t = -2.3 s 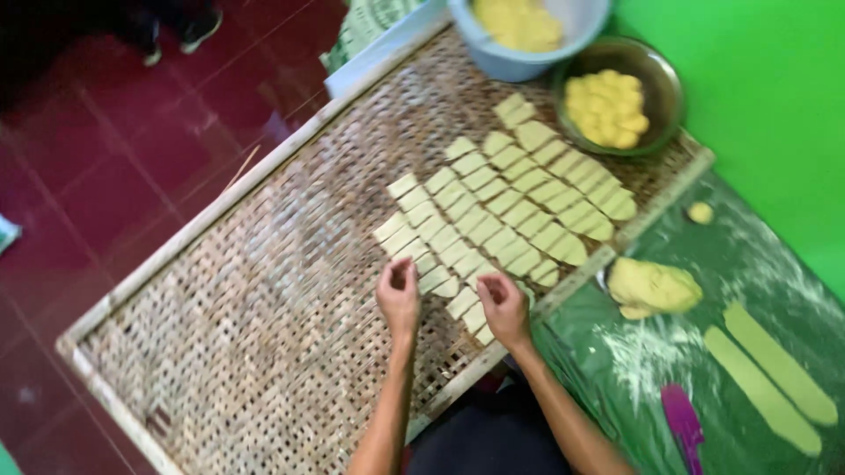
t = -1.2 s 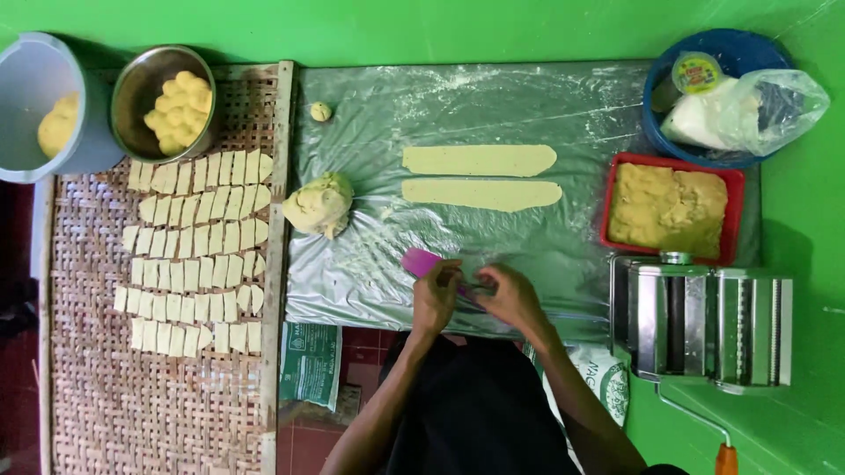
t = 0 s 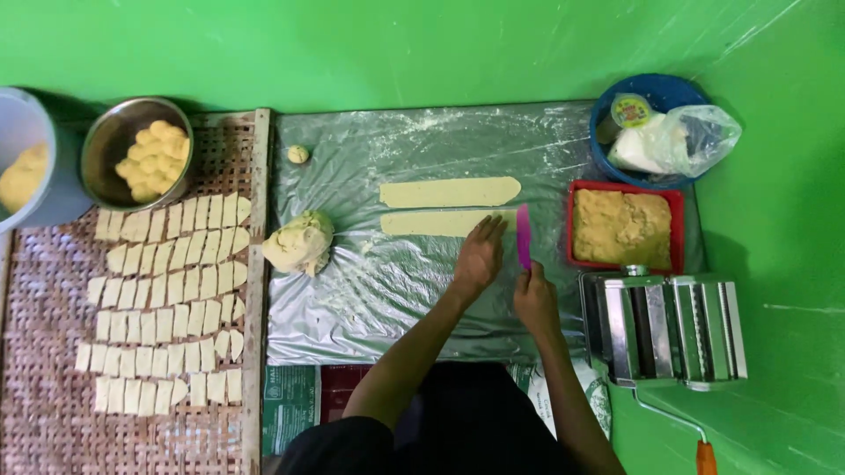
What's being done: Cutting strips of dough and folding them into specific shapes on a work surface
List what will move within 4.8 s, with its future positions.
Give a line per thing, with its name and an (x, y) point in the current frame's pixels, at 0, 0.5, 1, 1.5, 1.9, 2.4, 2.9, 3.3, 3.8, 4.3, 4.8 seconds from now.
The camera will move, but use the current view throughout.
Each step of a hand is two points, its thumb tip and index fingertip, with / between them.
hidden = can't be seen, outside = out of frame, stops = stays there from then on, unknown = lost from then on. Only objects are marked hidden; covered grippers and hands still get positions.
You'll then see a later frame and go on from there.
pink plastic spatula: (524, 244) (519, 234) (510, 231) (510, 229) (510, 231) (514, 232) (510, 245) (512, 236) (509, 267) (495, 236) (493, 236)
left hand: (501, 242)/(507, 223) (505, 227)/(508, 210) (506, 227)/(509, 210) (504, 229)/(510, 210) (506, 229)/(509, 201) (508, 229)/(508, 208) (508, 230)/(507, 209) (493, 225)/(493, 212) stops
right hand: (526, 274)/(527, 269) (525, 266)/(528, 263) (510, 275)/(519, 265) (504, 267)/(514, 265) (510, 264)/(513, 270) (513, 263)/(515, 270) (504, 281)/(512, 282) (509, 264)/(511, 275) (511, 300)/(521, 298) (499, 260)/(497, 275) (491, 269)/(492, 275)

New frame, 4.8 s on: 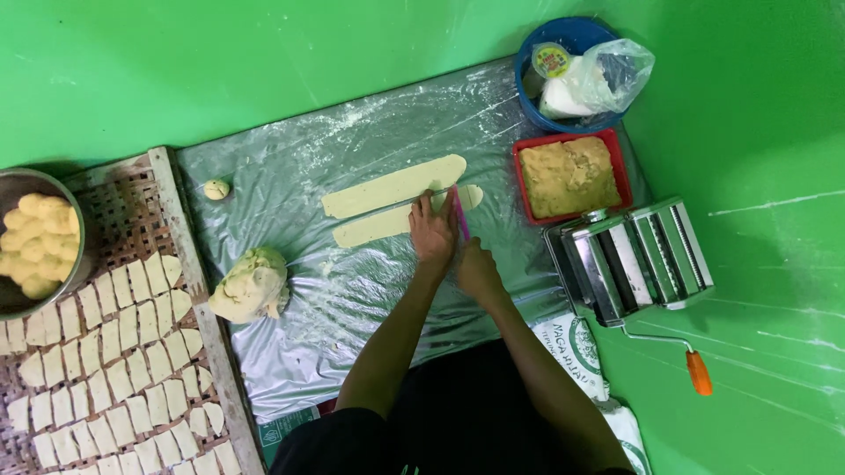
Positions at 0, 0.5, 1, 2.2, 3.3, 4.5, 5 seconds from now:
pink plastic spatula: (462, 219) (465, 217) (464, 214) (466, 225) (454, 227) (447, 221) (449, 236)
left hand: (455, 210)/(453, 193) (455, 208)/(452, 191) (455, 209)/(454, 195) (445, 212)/(445, 195) (441, 216)/(438, 199) (444, 226)/(438, 194) (435, 221)/(435, 201)
right hand: (467, 251)/(468, 256) (471, 244)/(471, 252) (470, 239)/(470, 250) (473, 250)/(473, 260) (463, 249)/(460, 261) (451, 249)/(454, 255) (456, 264)/(457, 270)

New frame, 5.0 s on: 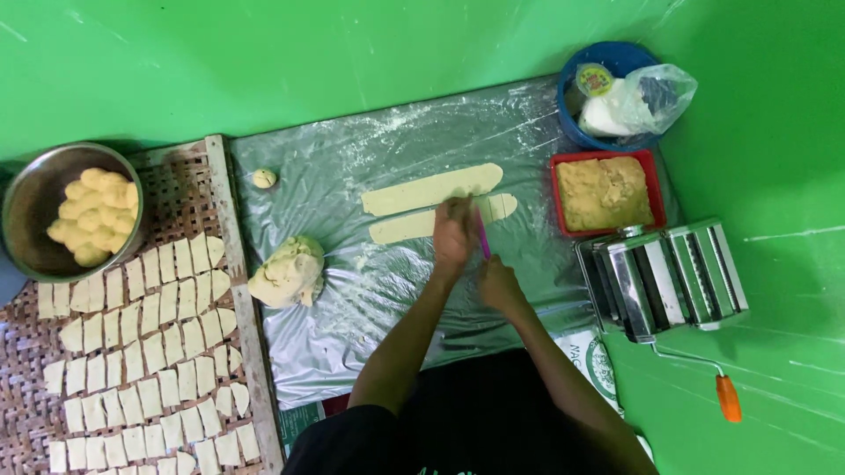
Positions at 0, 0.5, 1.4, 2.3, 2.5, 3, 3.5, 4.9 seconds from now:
right hand: (487, 266)/(487, 272) (486, 251)/(484, 260) (486, 255)/(488, 264) (489, 262)/(484, 272) (477, 257)/(476, 266) (474, 261)/(473, 264) (471, 257)/(473, 262) (472, 268)/(470, 278)

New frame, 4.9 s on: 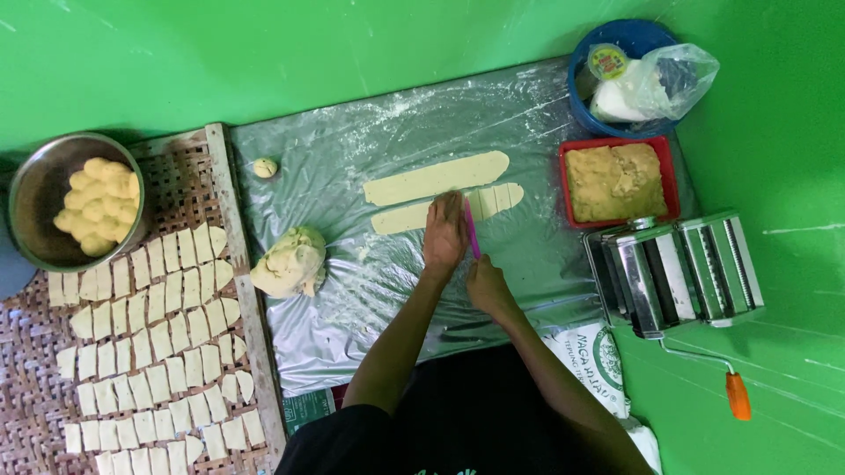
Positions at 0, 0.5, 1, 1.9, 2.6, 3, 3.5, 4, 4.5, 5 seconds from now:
pink plastic spatula: (473, 235) (472, 234) (470, 227) (472, 241) (476, 251) (460, 238) (459, 236) (458, 237) (455, 232) (453, 222)
left hand: (464, 216)/(462, 196) (466, 210)/(464, 191) (465, 218)/(461, 201) (455, 241)/(446, 216) (442, 238)/(442, 220) (452, 226)/(451, 207) stops
right hand: (476, 264)/(475, 274) (476, 265)/(474, 271) (468, 261)/(473, 259) (476, 268)/(476, 273) (473, 278)/(475, 292) (465, 269)/(467, 268) (464, 262)/(465, 277) (462, 262)/(462, 275) (460, 263)/(461, 271) (454, 252)/(455, 263)

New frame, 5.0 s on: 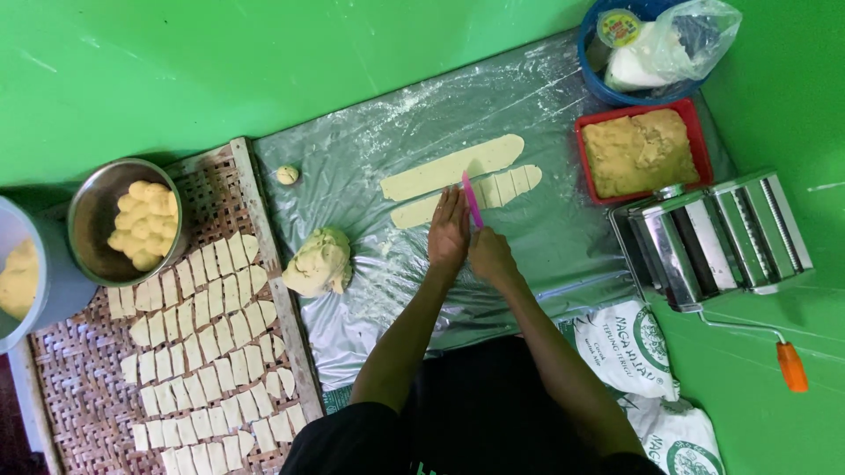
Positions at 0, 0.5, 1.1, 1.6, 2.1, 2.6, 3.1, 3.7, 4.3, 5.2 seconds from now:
pink plastic spatula: (474, 207) (475, 216) (481, 227) (480, 223) (478, 215) (484, 225) (468, 226) stops
left hand: (473, 208)/(467, 190) (470, 208)/(464, 190) (469, 210)/(465, 191) (459, 211)/(455, 194) (460, 210)/(455, 196) (455, 212)/(451, 195) (454, 217)/(452, 196) (456, 216)/(451, 192) (456, 214)/(451, 191) (444, 216)/(446, 196)
right hand: (477, 237)/(480, 248) (479, 243)/(481, 254) (488, 253)/(488, 269) (488, 252)/(488, 265) (482, 246)/(484, 253) (492, 251)/(493, 265) (472, 253)/(476, 257) stops

